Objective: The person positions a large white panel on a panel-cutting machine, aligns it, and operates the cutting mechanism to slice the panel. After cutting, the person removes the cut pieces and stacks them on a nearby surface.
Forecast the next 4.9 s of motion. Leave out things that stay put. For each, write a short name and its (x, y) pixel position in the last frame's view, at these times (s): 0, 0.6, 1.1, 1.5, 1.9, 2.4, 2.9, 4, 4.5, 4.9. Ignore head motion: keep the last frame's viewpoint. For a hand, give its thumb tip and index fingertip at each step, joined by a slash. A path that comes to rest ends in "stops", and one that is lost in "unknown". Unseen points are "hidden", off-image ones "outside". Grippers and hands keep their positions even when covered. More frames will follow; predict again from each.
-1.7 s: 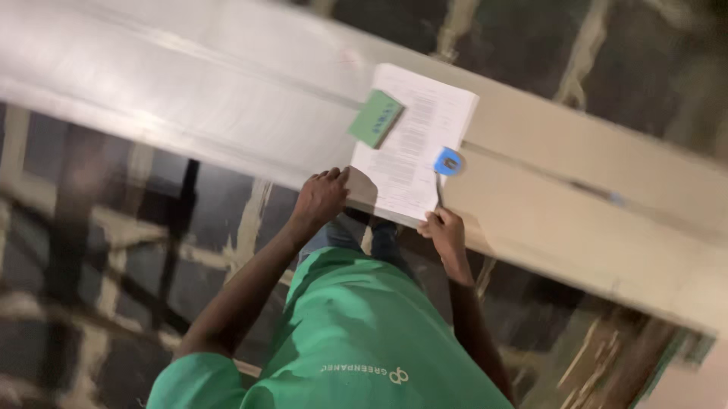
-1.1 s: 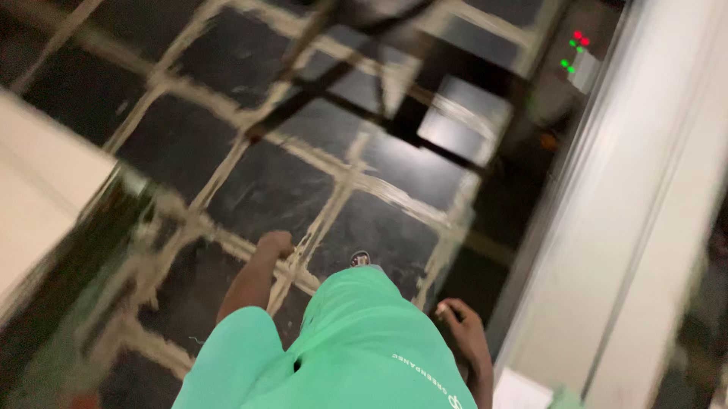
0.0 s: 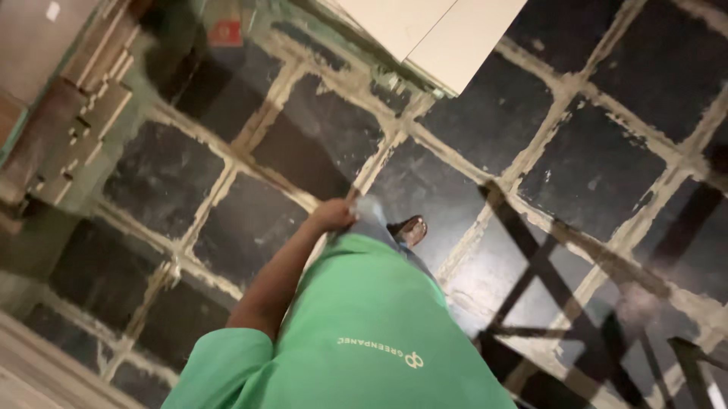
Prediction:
long white laminated panel: (466, 34) (466, 34) outside outside outside outside (650, 27) (724, 267) outside outside
left hand: (353, 220)/(350, 211) (336, 70)/(335, 65) (327, 4)/outside outside outside/(366, 6) (448, 91)/(446, 108) (496, 176)/(495, 188) outside outside/(627, 397) outside
right hand: (473, 315)/(472, 317) (418, 91)/(404, 101) (408, 54)/(398, 55) (417, 36)/(407, 39) (462, 49)/(447, 59) (590, 171)/(588, 175) (556, 218)/(553, 214) outside outside outside

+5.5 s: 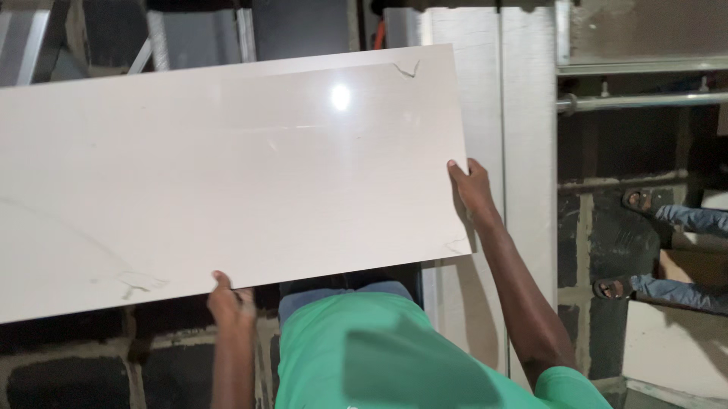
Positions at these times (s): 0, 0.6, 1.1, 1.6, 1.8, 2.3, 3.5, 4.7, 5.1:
long white laminated panel: (182, 182) (262, 146) (266, 126) (279, 98) (277, 97) (285, 91) (284, 86) (288, 78) (287, 52)
metal sliding saw table with fence: (506, 159) (506, 159) (506, 159) (506, 159) (506, 159) (506, 159) (506, 159) (506, 159) (462, 221)
left hand: (216, 274)/(232, 272) (286, 238)/(299, 234) (276, 217)/(289, 213) (272, 192)/(285, 191) (276, 194)/(287, 195) (279, 189)/(291, 190) (299, 178)/(304, 181) (292, 176)/(301, 183) (296, 153)/(303, 165)
right hand: (453, 165)/(455, 168) (544, 179)/(564, 181) (567, 159)/(561, 175) (567, 151)/(551, 172) (572, 148)/(554, 171) (576, 148)/(557, 172) (573, 146)/(556, 168) (427, 138)/(437, 138) (428, 111)/(437, 111)

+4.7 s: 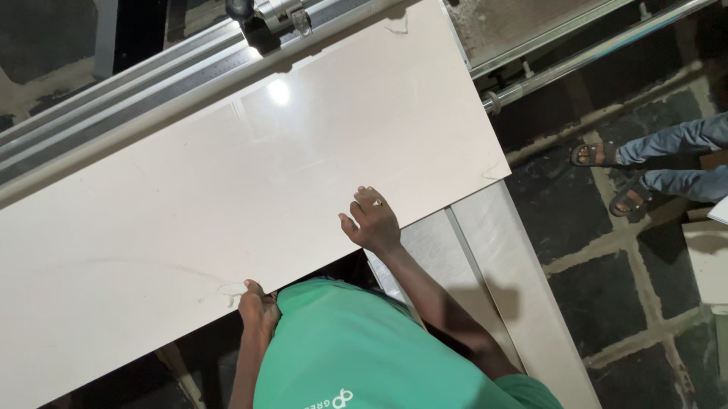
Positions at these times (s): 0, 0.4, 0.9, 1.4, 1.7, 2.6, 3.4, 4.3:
long white laminated panel: (193, 210) (179, 192) (107, 166) (116, 64) (103, 27) outside hidden outside
metal sliding saw table with fence: (453, 256) (439, 236) (422, 178) (369, 74) (362, 38) outside outside outside
left hand: (247, 278)/(261, 278) (240, 260)/(255, 262) (252, 230)/(237, 220) (220, 127)/(200, 118) (209, 96)/(193, 88) outside outside outside
right hand: (343, 214)/(354, 209) (332, 190)/(342, 185) (308, 129)/(318, 131) (279, 42)/(288, 43) (266, 5)/(271, 4) outside unknown

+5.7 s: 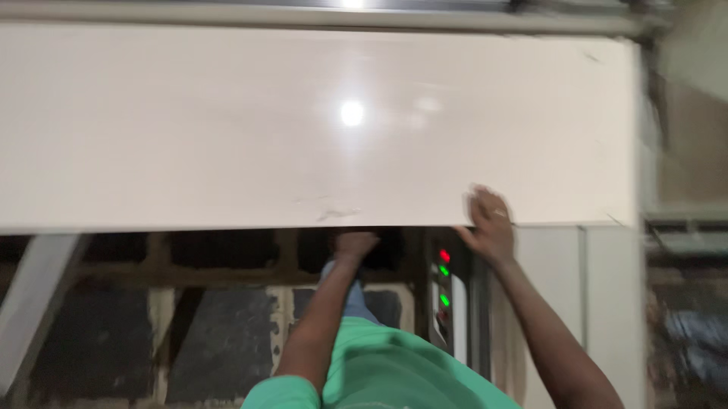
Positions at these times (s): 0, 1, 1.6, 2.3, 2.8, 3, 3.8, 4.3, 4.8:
long white laminated panel: (296, 127) (291, 253) (316, 240) (354, 250) (506, 248) (533, 239) (504, 243) stops
metal sliding saw table with fence: (563, 278) outside outside stops
left hand: (377, 236)/(372, 232) (369, 343)/(362, 336) outside (392, 368)/(395, 342) (401, 382)/(397, 339) (358, 361)/(359, 320) (484, 354)/(491, 326) (409, 365)/(410, 359) (363, 319)/(363, 320)
right hand: (456, 225)/(471, 196) (453, 357)/(469, 329) (570, 361)/(605, 333) (425, 380)/(427, 349) (624, 355)/(631, 344) (675, 344)/(681, 344) (628, 363)/(642, 368) (634, 361)/(647, 362) (608, 351)/(638, 355)

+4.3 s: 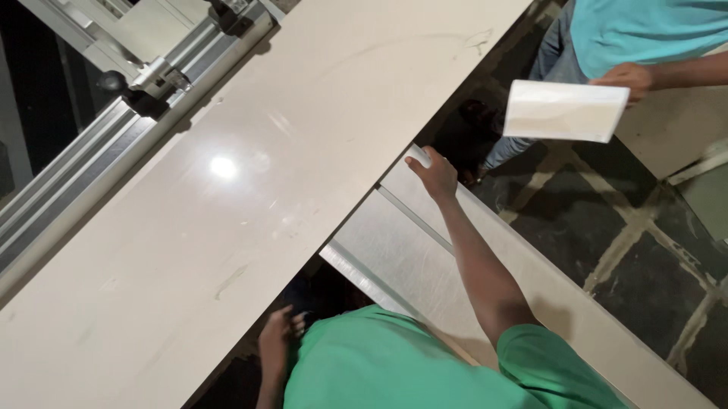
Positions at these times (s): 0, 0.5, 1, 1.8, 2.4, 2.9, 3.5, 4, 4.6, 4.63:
long white laminated panel: (256, 170) (255, 169) (254, 169) (216, 208) (228, 200) (185, 185) (77, 104) outside outside outside
metal sliding saw table with fence: (404, 239) (404, 239) (404, 239) (404, 239) (382, 213) (347, 187) (204, 90) (93, 8) outside outside
left hand: (273, 314)/(286, 307) (237, 316)/(256, 314) (249, 304)/(268, 302) (268, 282)/(294, 274) (262, 278)/(290, 272) (231, 282)/(243, 278) (81, 265)/(79, 234) outside/(3, 174) outside outside
right hand: (405, 157)/(425, 147) (388, 168)/(416, 148) (393, 156)/(418, 151) (286, 220)/(295, 221) (284, 210)/(286, 203) (253, 176)/(253, 165) (147, 80)/(147, 71) outside outside outside

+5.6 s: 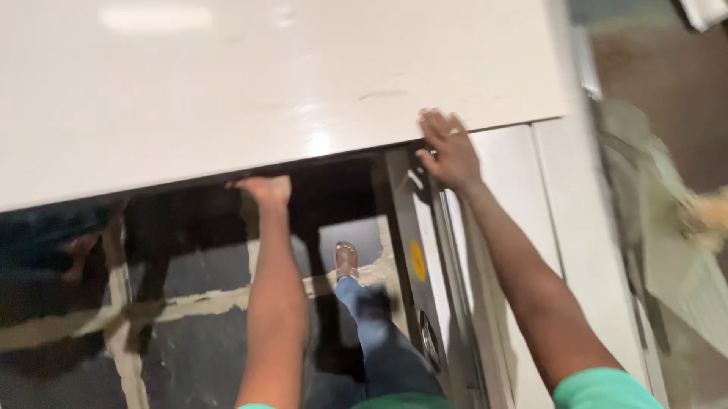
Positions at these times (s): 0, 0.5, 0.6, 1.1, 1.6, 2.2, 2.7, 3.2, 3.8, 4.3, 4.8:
long white laminated panel: (239, 80) outside outside outside outside outside outside outside outside outside outside
metal sliding saw table with fence: (535, 199) outside outside outside outside outside outside stops
left hand: (228, 185)/(249, 157) outside/(265, 373) outside outside outside outside outside outside outside outside outside
right hand: (418, 152)/(419, 119) outside/(488, 405) outside outside outside outside outside outside outside outside outside

